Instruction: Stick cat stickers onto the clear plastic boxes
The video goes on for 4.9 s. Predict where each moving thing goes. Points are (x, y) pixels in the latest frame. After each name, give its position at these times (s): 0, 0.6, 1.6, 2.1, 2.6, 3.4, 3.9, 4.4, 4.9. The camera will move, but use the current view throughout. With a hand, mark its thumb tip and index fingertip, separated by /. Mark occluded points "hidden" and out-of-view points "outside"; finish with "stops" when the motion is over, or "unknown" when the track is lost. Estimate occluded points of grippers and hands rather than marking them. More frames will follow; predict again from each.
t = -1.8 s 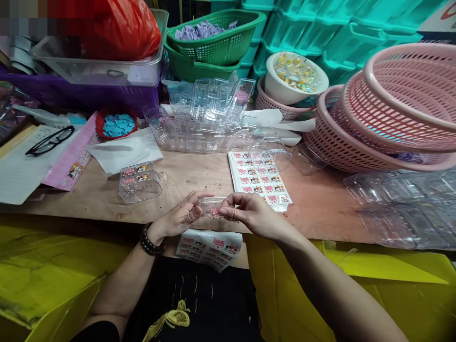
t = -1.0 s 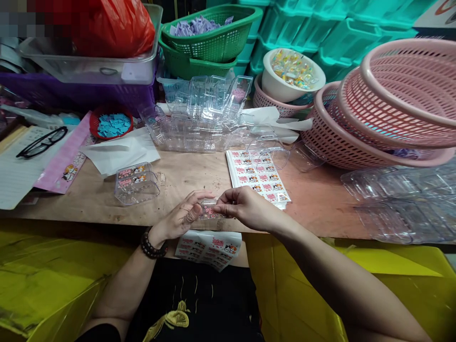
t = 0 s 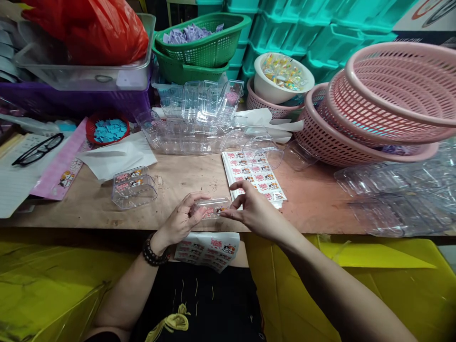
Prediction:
clear plastic box: (211, 209) (159, 220) (131, 190) stops
clear plastic box: hidden hidden (263, 151) (210, 187) (196, 190) (186, 187) (186, 187) (188, 183) (204, 198)
cat sticker sheet: (207, 250) (207, 250) (207, 250) (207, 250) (205, 250) (208, 271) (213, 264) (205, 242) (205, 242)
cat sticker: (212, 211) (157, 214) (130, 186) stops
cat sticker: hidden hidden hidden hidden hidden hidden hidden (229, 212) (218, 209)
left hand: (205, 208)/(209, 198) (130, 219)/(136, 202) (146, 206)/(109, 183) (218, 186)/(214, 174) (204, 194)/(196, 172) (211, 242)/(207, 246) (208, 237)/(204, 244) (192, 194)/(174, 174) (196, 208)/(194, 192)
right hand: (221, 211)/(227, 191) (176, 208)/(177, 206) (274, 157)/(271, 156) (220, 193)/(218, 200) (224, 246)/(225, 248) (224, 244)/(221, 243) (235, 254)/(232, 254) (241, 218)/(237, 199) (223, 213)/(225, 214)

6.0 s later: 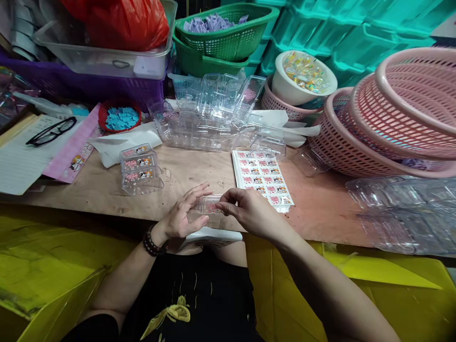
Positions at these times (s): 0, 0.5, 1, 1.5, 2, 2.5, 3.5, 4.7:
clear plastic box: (209, 205) (208, 205) (211, 205) (218, 206) (220, 206) (141, 195) (140, 191) (140, 191)
clear plastic box: hidden hidden hidden hidden hidden hidden (307, 146) (213, 192)
clear plastic box: hidden hidden hidden hidden hidden hidden (293, 139) (212, 178)
clear plastic box: hidden hidden hidden hidden hidden hidden (279, 132) (211, 167)
cat sticker: (213, 207) (213, 207) (214, 208) (219, 209) (221, 206) (140, 189) (138, 185) (138, 185)
left hand: (205, 219)/(213, 193) (205, 211)/(212, 193) (206, 207)/(212, 194) (206, 207)/(212, 195) (209, 207)/(213, 196) (145, 199)/(97, 179) unknown
right hand: (216, 203)/(221, 210) (214, 203)/(220, 210) (214, 204)/(221, 211) (227, 207)/(230, 192) (225, 207)/(238, 186) (158, 191)/(157, 186) (308, 147)/(300, 144) (232, 192)/(229, 195)

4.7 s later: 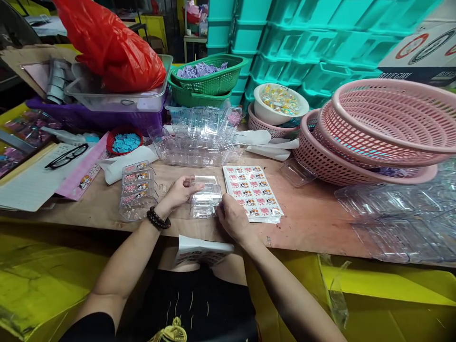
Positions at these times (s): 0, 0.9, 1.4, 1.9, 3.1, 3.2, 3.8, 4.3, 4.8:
cat sticker sheet: (203, 252) (203, 252) (201, 252) (196, 269) (192, 283) (187, 278) (195, 243) (190, 251) (190, 248)
cat sticker: hidden hidden hidden hidden (215, 196) (206, 194) (205, 192) (204, 199) (195, 202)
right hand: (222, 204)/(219, 207) (219, 201)/(221, 204) (215, 249)/(215, 249) (214, 254)/(219, 263) (224, 200)/(226, 202) (213, 193)/(218, 196) (210, 189)/(217, 197) (211, 197)/(216, 202) (203, 204)/(210, 208)

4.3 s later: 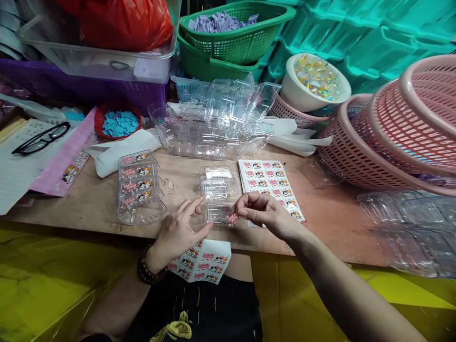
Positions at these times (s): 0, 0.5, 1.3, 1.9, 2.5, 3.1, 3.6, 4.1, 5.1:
clear plastic box: (218, 212) (219, 221) (219, 226) (220, 226) (224, 226) (205, 225) (146, 211) (139, 207) (139, 207)
cat sticker sheet: (202, 261) (202, 259) (202, 268) (203, 265) (205, 264) (178, 280) (158, 314) (166, 286) (230, 266)
cat sticker: (233, 218) (225, 227) (221, 232) (221, 231) (229, 230) (205, 223) (144, 204) (137, 200) (137, 200)
left hand: (208, 221)/(206, 196) (215, 232)/(212, 206) (214, 238)/(215, 210) (213, 238)/(217, 211) (213, 237)/(216, 212) (179, 266)/(166, 222) (150, 263)/(147, 257) (160, 249)/(150, 256) (223, 243)/(220, 238)
right hand: (236, 210)/(240, 212) (231, 223)/(234, 223) (223, 224)/(228, 229) (222, 225)/(228, 229) (216, 229)/(228, 229) (218, 223)/(218, 225) (165, 198)/(167, 196) (167, 239)/(172, 223) (245, 245)/(236, 248)

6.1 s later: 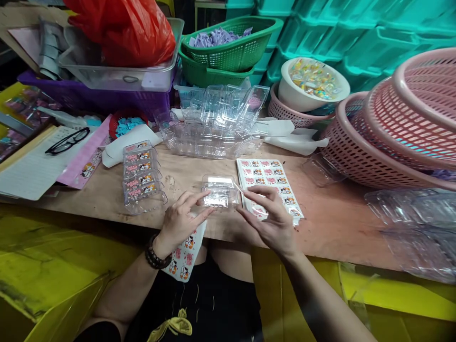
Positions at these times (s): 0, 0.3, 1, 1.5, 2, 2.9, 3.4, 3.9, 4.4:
cat sticker sheet: (185, 251) (184, 250) (182, 243) (184, 243) (184, 242) (176, 255) (192, 254) (217, 232) (232, 256)
cat sticker: (237, 188) (224, 202) (219, 196) (220, 196) (223, 197) (220, 193) (221, 197) (222, 200) (224, 204)
left hand: (209, 206)/(208, 191) (209, 207)/(205, 186) (208, 206)/(206, 184) (213, 211)/(215, 191) (215, 211)/(218, 194) (204, 214)/(208, 200) (164, 187)/(172, 210) (201, 214)/(199, 195) (221, 229)/(220, 228)
right hand: (242, 205)/(240, 192) (231, 199)/(236, 206) (223, 189)/(227, 194) (224, 189)/(227, 194) (228, 195)/(242, 189) (230, 181)/(224, 168) (228, 220)/(206, 199) (227, 233)/(230, 236) (231, 237)/(229, 238)

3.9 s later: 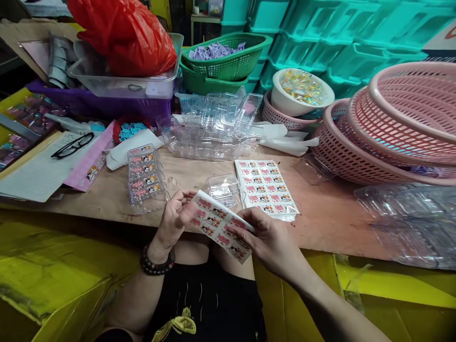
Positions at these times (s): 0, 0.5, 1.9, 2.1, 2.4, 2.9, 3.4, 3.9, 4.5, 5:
cat sticker sheet: (221, 226) (235, 248) (235, 241) (211, 270) (201, 260) (199, 227) stops
cat sticker: hidden hidden (232, 245) (256, 204) (229, 180) (221, 180) (220, 180) (219, 181) (223, 182) (224, 182)
left hand: (205, 209)/(202, 193) (225, 224)/(223, 224) (215, 225)/(212, 235) (200, 225)/(198, 234) (205, 202)/(212, 209) (207, 192)/(208, 196) (207, 191)/(206, 191) (209, 191)/(207, 179) (214, 192)/(218, 180) (213, 191)/(219, 182)
right hand: (230, 227)/(233, 230) (234, 230)/(232, 232) (244, 262)/(232, 261) (260, 202)/(255, 205) (234, 181)/(240, 180) (225, 175)/(229, 179) (225, 175)/(231, 178) (225, 175)/(229, 178) (225, 177)/(229, 180) (223, 181)/(234, 181)

